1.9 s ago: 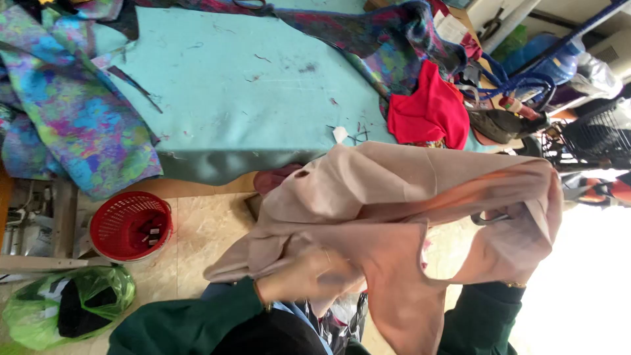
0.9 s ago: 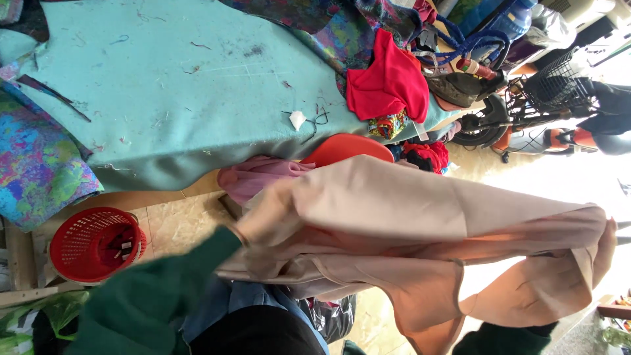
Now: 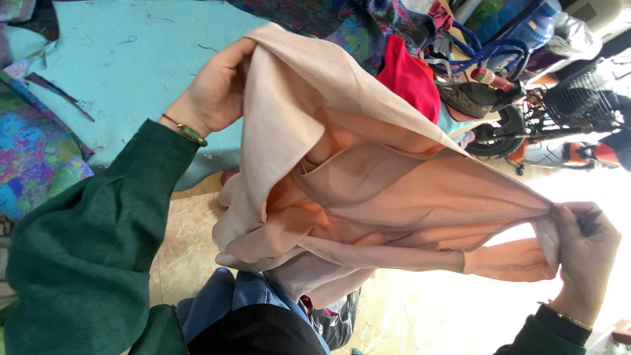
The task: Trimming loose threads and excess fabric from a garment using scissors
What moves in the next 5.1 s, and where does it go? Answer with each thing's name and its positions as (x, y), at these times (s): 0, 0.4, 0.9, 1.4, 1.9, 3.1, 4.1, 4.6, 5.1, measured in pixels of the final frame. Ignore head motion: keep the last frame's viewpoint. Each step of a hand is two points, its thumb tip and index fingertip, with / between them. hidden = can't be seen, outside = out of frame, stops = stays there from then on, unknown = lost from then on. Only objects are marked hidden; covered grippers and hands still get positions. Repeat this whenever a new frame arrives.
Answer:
pale pink garment: (360, 182) (312, 182) (280, 177) (264, 172) (259, 169) (345, 176) (322, 212) (337, 202) (324, 217)
metal thread snips: (584, 223) (492, 189) (278, 235) hidden hidden hidden hidden (464, 155) (373, 230)
left hand: (255, 48)/(282, 56) (256, 35)/(282, 46) (232, 18)/(263, 25) (228, 44)/(244, 19) (194, 16)/(220, 2) (399, 21)/(421, 11) (273, 280)/(263, 270) (276, 271)/(266, 245) (290, 273)/(282, 255)
right hand: (559, 206)/(560, 207) (477, 180)/(489, 168) (270, 233)/(258, 220) (260, 207)/(262, 202) (266, 238)/(261, 215) (450, 106)/(446, 112) (300, 260)/(304, 259) (487, 134)/(477, 130) (376, 212)/(370, 214)

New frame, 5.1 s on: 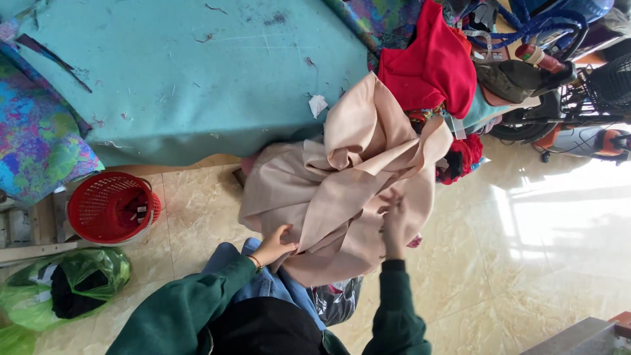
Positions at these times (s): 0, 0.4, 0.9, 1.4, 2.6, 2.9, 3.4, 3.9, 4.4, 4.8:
pale pink garment: (340, 192) (346, 188) (352, 185) (354, 183) (347, 184) (349, 181) (352, 187) (357, 191) (364, 199) (358, 204)
metal thread snips: (392, 212) (325, 245) (322, 246) (318, 246) (369, 218) (376, 222) (391, 229) (458, 241) (530, 254) (507, 251)
left hand: (300, 246)/(292, 226) (311, 234)/(307, 232) (345, 240)/(351, 234) (329, 203)/(335, 192) (348, 239)/(347, 234) (325, 216)/(343, 249) (264, 176)/(269, 176) (259, 175)/(257, 190) (264, 172)/(279, 166) (285, 247)/(276, 224)
right hand: (398, 193)/(391, 194) (324, 243)/(329, 228) (331, 243)/(329, 239) (318, 256)/(319, 238) (376, 211)/(369, 204) (384, 216)/(377, 208) (422, 220)/(416, 208) (488, 217)/(487, 209) (541, 241)/(539, 237) (521, 238)/(527, 237)

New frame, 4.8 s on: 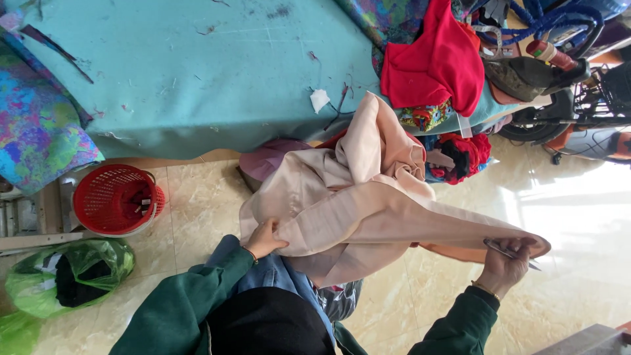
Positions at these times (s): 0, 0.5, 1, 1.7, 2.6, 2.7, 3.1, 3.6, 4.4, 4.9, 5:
pale pink garment: (360, 202) (343, 199) (337, 204) (356, 202) (421, 185) (421, 185) (412, 174) (374, 189) (363, 190) (353, 189) (351, 188)
metal thread snips: (513, 254) (426, 200) (453, 203) (502, 207) hidden hidden hidden (486, 193) (327, 258) (351, 241) (359, 238)
left hand: (286, 243)/(278, 221) (306, 216)/(304, 214) (278, 208)/(266, 208) (299, 266)/(300, 282) (353, 254)/(361, 297) (370, 254)/(384, 301) (389, 220)/(389, 228) (323, 177)/(324, 172) (314, 189)/(322, 186) (275, 178)/(271, 168) (269, 174)/(270, 168)
right hand: (528, 241)/(534, 240) (415, 202)/(426, 188) (402, 194)/(404, 202) (518, 184)/(512, 187) outside/(597, 91) outside/(595, 85) (577, 154)/(551, 130) (508, 174)/(494, 157) (359, 223)/(327, 212) (373, 216)/(358, 233) (384, 215)/(367, 235)

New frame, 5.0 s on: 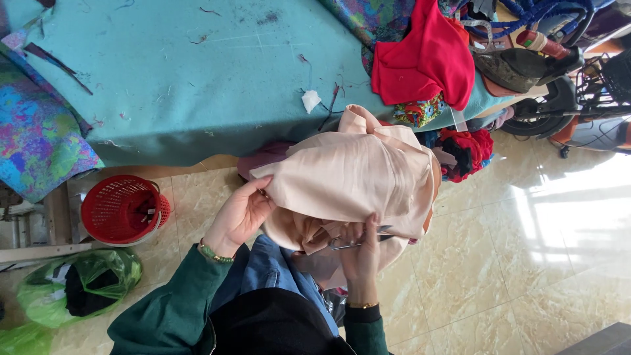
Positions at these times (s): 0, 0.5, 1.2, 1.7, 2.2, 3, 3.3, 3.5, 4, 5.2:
pale pink garment: (350, 187) (351, 195) (359, 156) (342, 199) (340, 195) (342, 198) (342, 200) (342, 201) (348, 203) (359, 203)
metal thread snips: (360, 238) (425, 239) (542, 214) (390, 249) (367, 243) (364, 254) (411, 268) (435, 278) (391, 268) (454, 268)
left hand: (269, 178)/(270, 172) (248, 169)/(251, 171) outside (355, 202)/(378, 193) (342, 202)/(356, 193) (288, 165)/(295, 168) (295, 174)/(299, 176) (292, 176)/(297, 178) (331, 213)/(338, 216) (292, 210)/(303, 220)
right hand: (384, 213)/(368, 234) (453, 221)/(435, 239) (585, 193)/(559, 192) (419, 227)/(389, 230) (379, 223)/(372, 234) (358, 235)/(358, 239) (415, 251)/(410, 252) (445, 259)/(440, 261) (400, 247)/(390, 248) (471, 254)/(458, 252)

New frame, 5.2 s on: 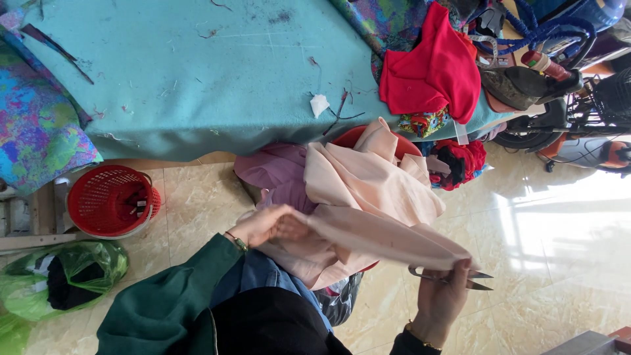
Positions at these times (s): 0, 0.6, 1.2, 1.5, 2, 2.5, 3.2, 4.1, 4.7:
metal thread snips: (452, 276) (453, 276) (382, 252) (346, 239) (344, 237) (343, 238) (352, 254) (393, 266) (367, 253)
left hand: (291, 211)/(301, 221) (326, 208)/(333, 198) (331, 229)/(340, 223) (328, 234)/(341, 228) (329, 236)/(341, 230) (327, 233)/(340, 230) (331, 232)/(332, 244) (331, 241)/(334, 239) (327, 239)/(335, 236)
right hand: (469, 263)/(456, 261) (475, 257)/(460, 268) (388, 244)/(379, 232) (338, 244)/(347, 235) (334, 241)/(343, 240) (333, 243)/(345, 240) (334, 244)/(343, 227) (416, 246)/(404, 253) (351, 240)/(347, 245)

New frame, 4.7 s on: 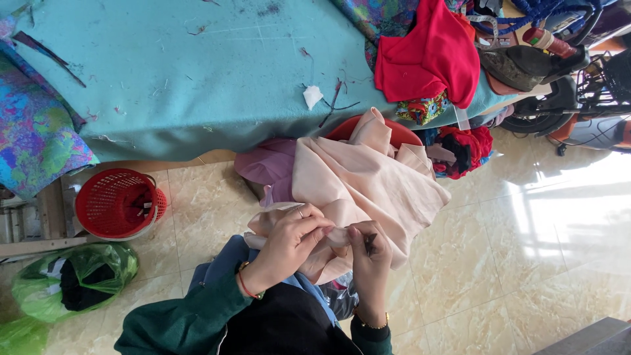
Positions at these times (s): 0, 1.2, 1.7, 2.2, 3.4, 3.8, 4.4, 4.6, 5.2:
pale pink garment: (355, 192) (355, 191) (357, 189) (359, 189) (372, 192) (369, 189) stops
metal thread snips: (369, 245) (370, 252) (341, 268) (332, 260) (379, 247) (354, 243) (347, 243) (347, 243) (354, 245)
left hand: (325, 232)/(333, 228) (327, 234)/(333, 230) (318, 221)/(312, 223) (328, 222)/(339, 222) (325, 227)/(332, 234) (324, 222)/(326, 223) (330, 227)/(332, 232) (325, 225)/(328, 235) (330, 224)/(335, 234)
right hand: (352, 232)/(348, 237) (349, 236)/(348, 230) (332, 240)/(337, 242) (328, 239)/(330, 236) (367, 234)/(362, 245) (346, 230)/(340, 235) (344, 227)/(343, 233) (345, 227)/(344, 235) (356, 228)/(352, 240)

